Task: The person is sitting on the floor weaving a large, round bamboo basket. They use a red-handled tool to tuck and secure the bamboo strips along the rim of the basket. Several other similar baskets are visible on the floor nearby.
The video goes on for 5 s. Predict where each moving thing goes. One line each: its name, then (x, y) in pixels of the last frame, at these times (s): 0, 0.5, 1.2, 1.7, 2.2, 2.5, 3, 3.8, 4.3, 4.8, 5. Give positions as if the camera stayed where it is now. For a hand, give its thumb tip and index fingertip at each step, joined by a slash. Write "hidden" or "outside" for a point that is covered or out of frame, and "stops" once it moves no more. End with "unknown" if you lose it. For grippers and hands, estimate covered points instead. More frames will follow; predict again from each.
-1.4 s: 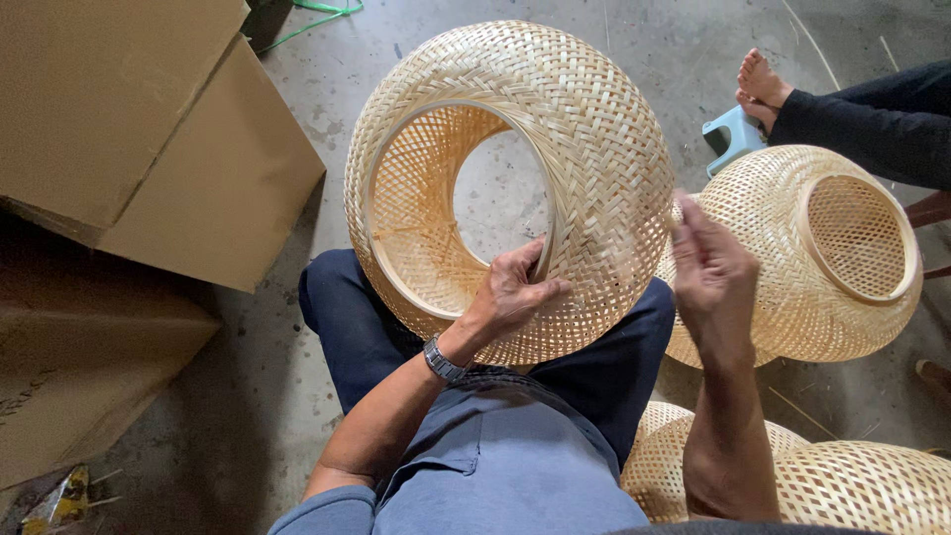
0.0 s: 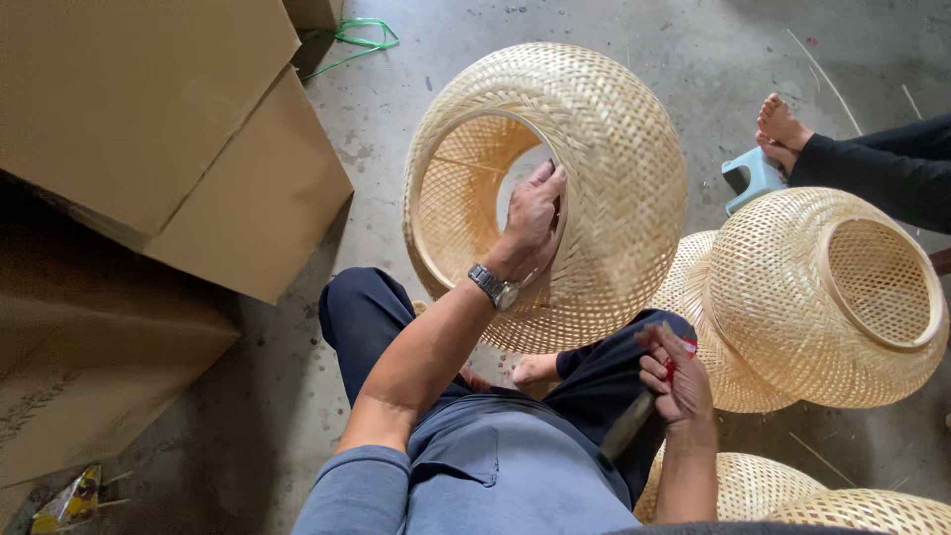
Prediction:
round woven bamboo basket: (544, 196) (570, 208) (554, 187) (547, 184) (544, 183) (603, 163) (593, 173) (573, 219) (565, 225) (549, 200) (543, 197)
red-handled tool: (654, 389) (613, 395) (601, 383) (596, 384) (598, 385) (585, 381) (630, 360) (724, 317) (719, 310) (714, 308) (704, 319)
left hand: (560, 169)/(577, 160) (560, 207)/(579, 196) (565, 215)/(575, 200) (572, 219)/(578, 207) (553, 200)/(564, 191) (524, 180)/(549, 174) (350, 186)/(401, 146) (393, 227)/(440, 218) (392, 240)/(436, 232) (378, 242)/(411, 228) (375, 241)/(408, 227)
right hand: (665, 336)/(652, 332) (624, 357)/(616, 356) (614, 343)/(608, 348) (606, 339)/(599, 345) (602, 336)/(592, 342) (588, 325)/(569, 322) (679, 261)/(647, 235) (744, 248)/(716, 269) (727, 258)/(717, 281) (705, 298)/(705, 295) (687, 309)/(701, 303)

